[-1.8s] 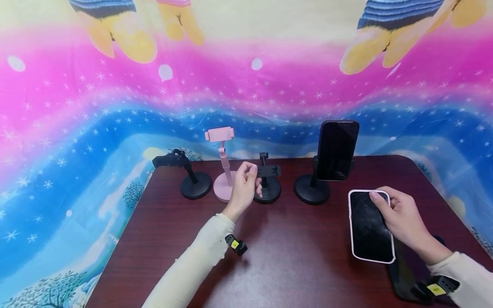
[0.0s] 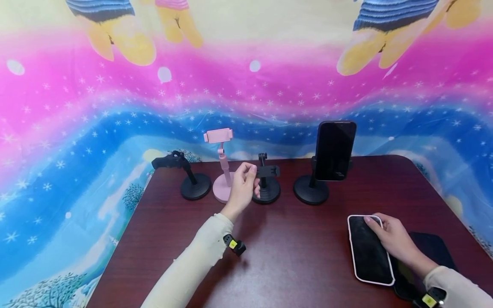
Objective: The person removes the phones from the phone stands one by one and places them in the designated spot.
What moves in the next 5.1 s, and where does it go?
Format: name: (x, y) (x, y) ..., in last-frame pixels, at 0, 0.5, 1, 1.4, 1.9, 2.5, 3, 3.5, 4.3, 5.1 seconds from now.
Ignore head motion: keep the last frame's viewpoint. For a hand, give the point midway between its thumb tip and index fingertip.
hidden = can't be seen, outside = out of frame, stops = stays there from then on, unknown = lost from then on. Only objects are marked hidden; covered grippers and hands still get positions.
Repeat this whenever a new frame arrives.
phone in white case: (371, 250) (372, 251) (372, 253) (371, 256) (370, 257) (370, 256) (370, 259) (371, 260) (379, 263) (378, 262)
left hand: (260, 169) (259, 169) (259, 169) (259, 169) (259, 169) (259, 169) (259, 169) (259, 169) (259, 167) (255, 186)
right hand: (368, 220) (370, 222) (371, 224) (368, 227) (366, 230) (365, 231) (363, 234) (358, 235) (362, 237) (367, 218)

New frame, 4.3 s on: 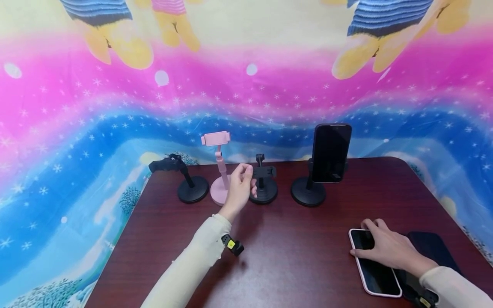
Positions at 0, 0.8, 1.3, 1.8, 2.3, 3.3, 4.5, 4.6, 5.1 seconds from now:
left hand: (256, 169) (252, 188) (274, 197) (295, 192) (308, 185) (314, 160) stops
right hand: (358, 238) (363, 219) (365, 206) (358, 193) (355, 179) (352, 161) (345, 164) stops

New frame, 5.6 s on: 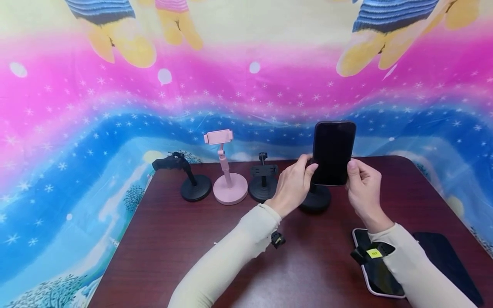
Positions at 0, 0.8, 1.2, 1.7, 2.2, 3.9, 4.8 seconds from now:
phone in dark case: (333, 153) (332, 158) (325, 161) (312, 166) (299, 169) (265, 187) (264, 195)
black phone stand with round base: (316, 192) (311, 201) (305, 205) (296, 211) (285, 216) (264, 226) (262, 229)
left hand: (318, 160) (316, 168) (309, 171) (297, 176) (285, 180) (254, 198) (251, 206)
right hand: (349, 167) (348, 169) (341, 172) (330, 175) (316, 178) unknown

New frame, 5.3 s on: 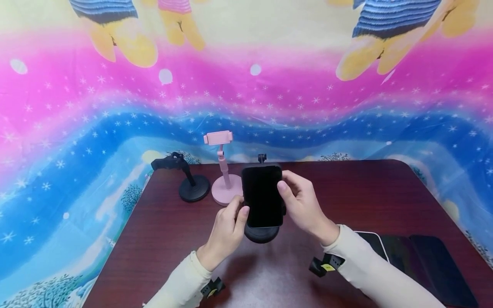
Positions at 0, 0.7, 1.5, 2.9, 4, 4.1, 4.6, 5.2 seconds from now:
right hand: (275, 180) (262, 177) (260, 180) stops

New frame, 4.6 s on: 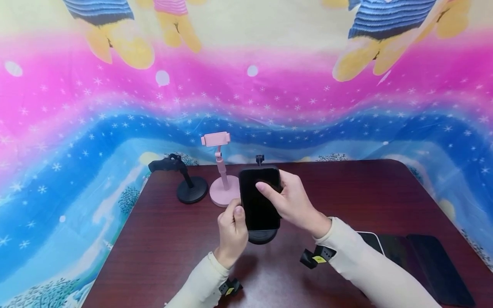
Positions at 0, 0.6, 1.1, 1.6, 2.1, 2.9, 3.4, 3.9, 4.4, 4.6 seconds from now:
right hand: (257, 182) (258, 182) (256, 181) (258, 181) (261, 179) (259, 177) (258, 175) (257, 173) stops

